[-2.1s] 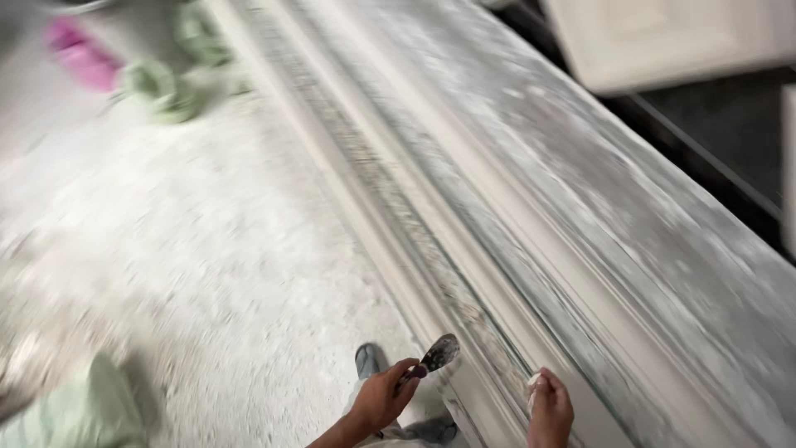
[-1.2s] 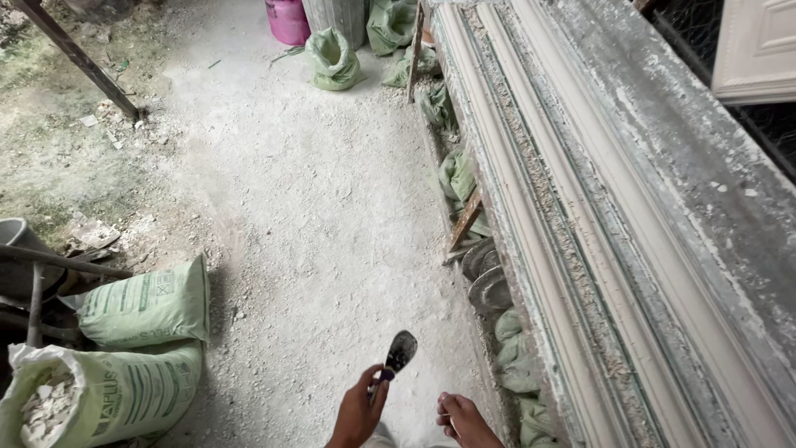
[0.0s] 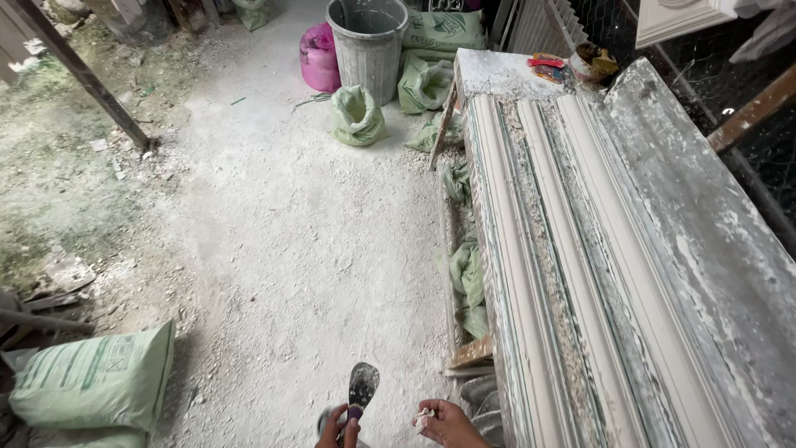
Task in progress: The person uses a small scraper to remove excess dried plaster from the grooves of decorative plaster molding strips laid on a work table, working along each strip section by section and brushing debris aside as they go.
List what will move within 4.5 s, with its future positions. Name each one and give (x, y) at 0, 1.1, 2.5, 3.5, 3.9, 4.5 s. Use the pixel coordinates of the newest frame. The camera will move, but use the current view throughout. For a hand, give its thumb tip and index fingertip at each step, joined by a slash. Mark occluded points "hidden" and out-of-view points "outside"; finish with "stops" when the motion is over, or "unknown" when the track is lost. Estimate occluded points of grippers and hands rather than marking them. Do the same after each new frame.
small metal scraper with purple handle: (359, 397) (383, 231) (492, 175) (486, 143) (488, 144) (498, 145)
left hand: (357, 402)/(344, 389) (382, 242)/(376, 233) (483, 154)/(496, 146) (477, 148)/(481, 144) (476, 150)/(480, 152) (483, 151)/(488, 137)
right hand: (420, 415)/(418, 405) (428, 266)/(426, 280) (487, 175)/(498, 178) (483, 147)/(487, 150) (484, 145)/(485, 152) (501, 145)/(497, 147)

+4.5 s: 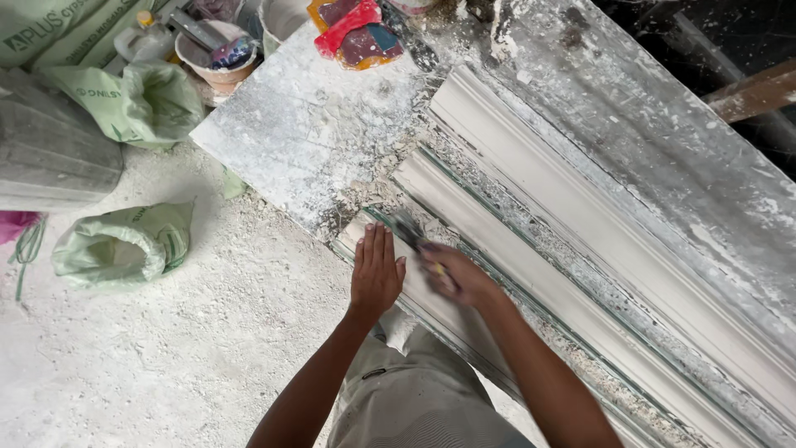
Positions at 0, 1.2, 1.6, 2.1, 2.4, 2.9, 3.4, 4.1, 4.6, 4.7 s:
small metal scraper with purple handle: (420, 246) (406, 255) (375, 220) (467, 289) (388, 235) (409, 254) (458, 293) (459, 287) (507, 327) (501, 322)
left hand: (402, 259)/(386, 231) (412, 279)/(409, 270) (365, 230)/(365, 218) (455, 294)/(459, 283) (361, 227)/(388, 231) (386, 239)/(406, 244) (443, 282)/(457, 285) (449, 292)/(458, 289) (488, 328)/(490, 313) (485, 326)/(488, 311)
right hand: (427, 250)/(419, 247) (424, 315)/(415, 300) (518, 391)/(557, 383) (530, 387)/(584, 409) (531, 385)/(590, 417) (534, 384)/(594, 427) (533, 387)/(592, 428) (535, 386)/(595, 429) (535, 388)/(592, 428) (533, 390)/(588, 429)

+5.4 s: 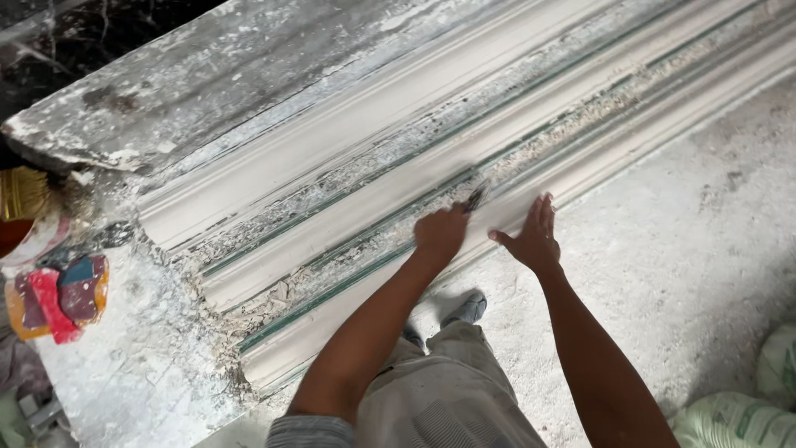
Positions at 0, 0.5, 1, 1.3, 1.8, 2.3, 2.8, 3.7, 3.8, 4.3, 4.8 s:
small metal scraper with purple handle: (468, 205) (376, 277) (399, 262) (367, 281) (417, 234) (508, 182) (402, 248) (492, 213) (530, 194) (498, 209) (497, 202)
left hand: (465, 214)/(456, 210) (353, 299)/(371, 275) (378, 282)/(391, 263) (346, 300)/(366, 275) (406, 246)/(406, 238) (507, 202)/(493, 191) (397, 267)/(389, 249) (482, 238)/(486, 224) (518, 212)/(518, 203) (492, 228)/(497, 213) (488, 219)/(486, 210)
right hand: (483, 232)/(542, 190) (483, 236)/(541, 194) (486, 234)/(543, 193) (483, 237)/(540, 198) (531, 216)/(557, 175) (568, 180)/(619, 144) (570, 181)/(623, 143) (571, 189)/(622, 155) (570, 190)/(622, 154) (568, 191)/(622, 155) (568, 184)/(623, 146)

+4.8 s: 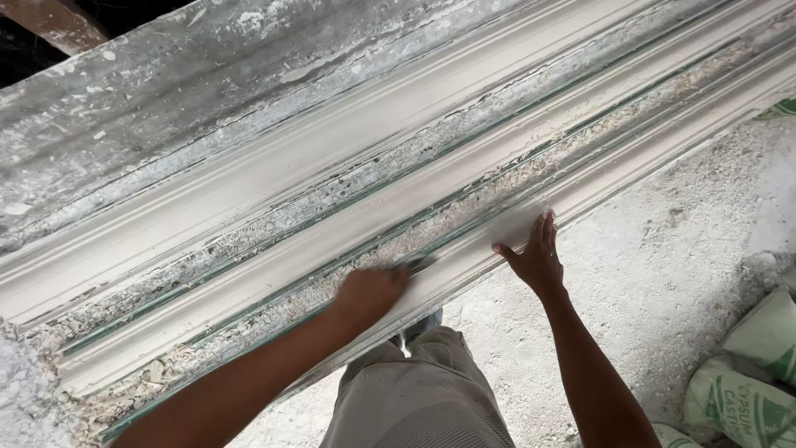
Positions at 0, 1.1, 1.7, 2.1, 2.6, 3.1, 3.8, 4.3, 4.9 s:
small metal scraper with purple handle: (410, 266) (399, 254) (456, 228) (526, 189) (432, 255) (489, 223) (502, 211) (542, 168) (585, 149)
left hand: (399, 285)/(399, 273) (400, 267)/(391, 261) (451, 242)/(445, 230) (515, 203)/(511, 200) (413, 278)/(429, 252) (474, 244)/(482, 231) (486, 224)/(499, 215) (545, 174)/(529, 176) (577, 161)/(565, 160)
right hand: (489, 245)/(546, 207) (524, 256)/(529, 228) (530, 230)/(530, 230) (547, 219)/(554, 204) (572, 191)/(622, 161) (576, 202)/(621, 169) (570, 205)/(615, 171) (590, 201)/(600, 176) (642, 149)/(676, 111)

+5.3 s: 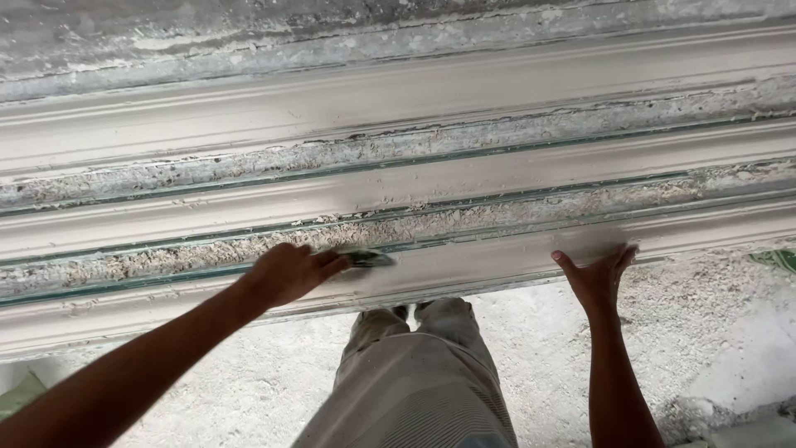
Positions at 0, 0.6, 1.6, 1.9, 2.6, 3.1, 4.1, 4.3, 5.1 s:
small metal scraper with purple handle: (354, 260) (389, 256) (488, 226) (400, 245) (441, 249) (522, 228) (468, 243) (515, 240) (617, 222)
left hand: (322, 271)/(349, 255) (358, 266)/(377, 255) (436, 245)/(441, 244) (360, 255)/(387, 244) (403, 259)/(428, 249) (502, 236)/(507, 235) (438, 252)/(461, 240) (503, 257)/(499, 248) (598, 228)/(591, 229)
right hand: (553, 256)/(633, 243) (557, 263)/(628, 243) (556, 261)/(622, 243) (553, 262)/(621, 247) (548, 264)/(613, 248) (534, 262)/(597, 247) (621, 238)/(678, 216) (619, 244)/(681, 217) (627, 236)/(690, 207)

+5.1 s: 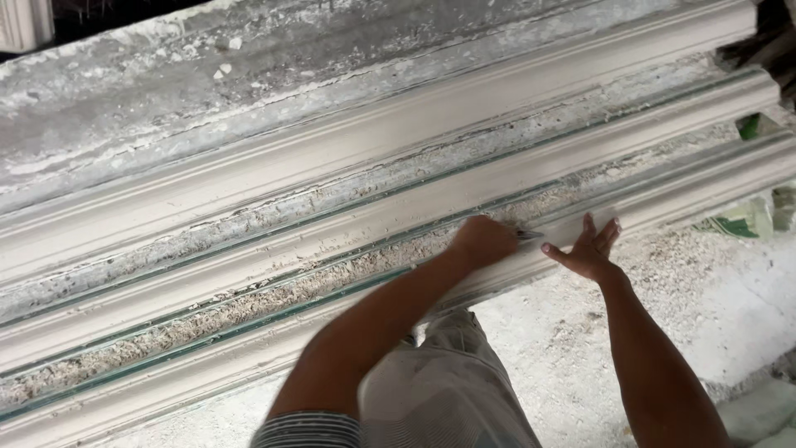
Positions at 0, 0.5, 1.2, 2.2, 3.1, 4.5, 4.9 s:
small metal scraper with purple handle: (519, 235) (366, 278) (357, 283) (474, 239) (455, 259) (499, 238) (468, 253)
left hand: (503, 245)/(498, 247) (356, 291)/(353, 283) (346, 299)/(340, 290) (459, 261)/(453, 244) (436, 279)/(450, 258) (477, 254)/(474, 242) (460, 264)/(460, 250)
right hand: (537, 245)/(590, 205) (541, 248)/(593, 208) (540, 245)/(608, 222) (523, 253)/(585, 233) (602, 215)/(640, 192) (604, 220)/(647, 184) (607, 222)/(651, 185)

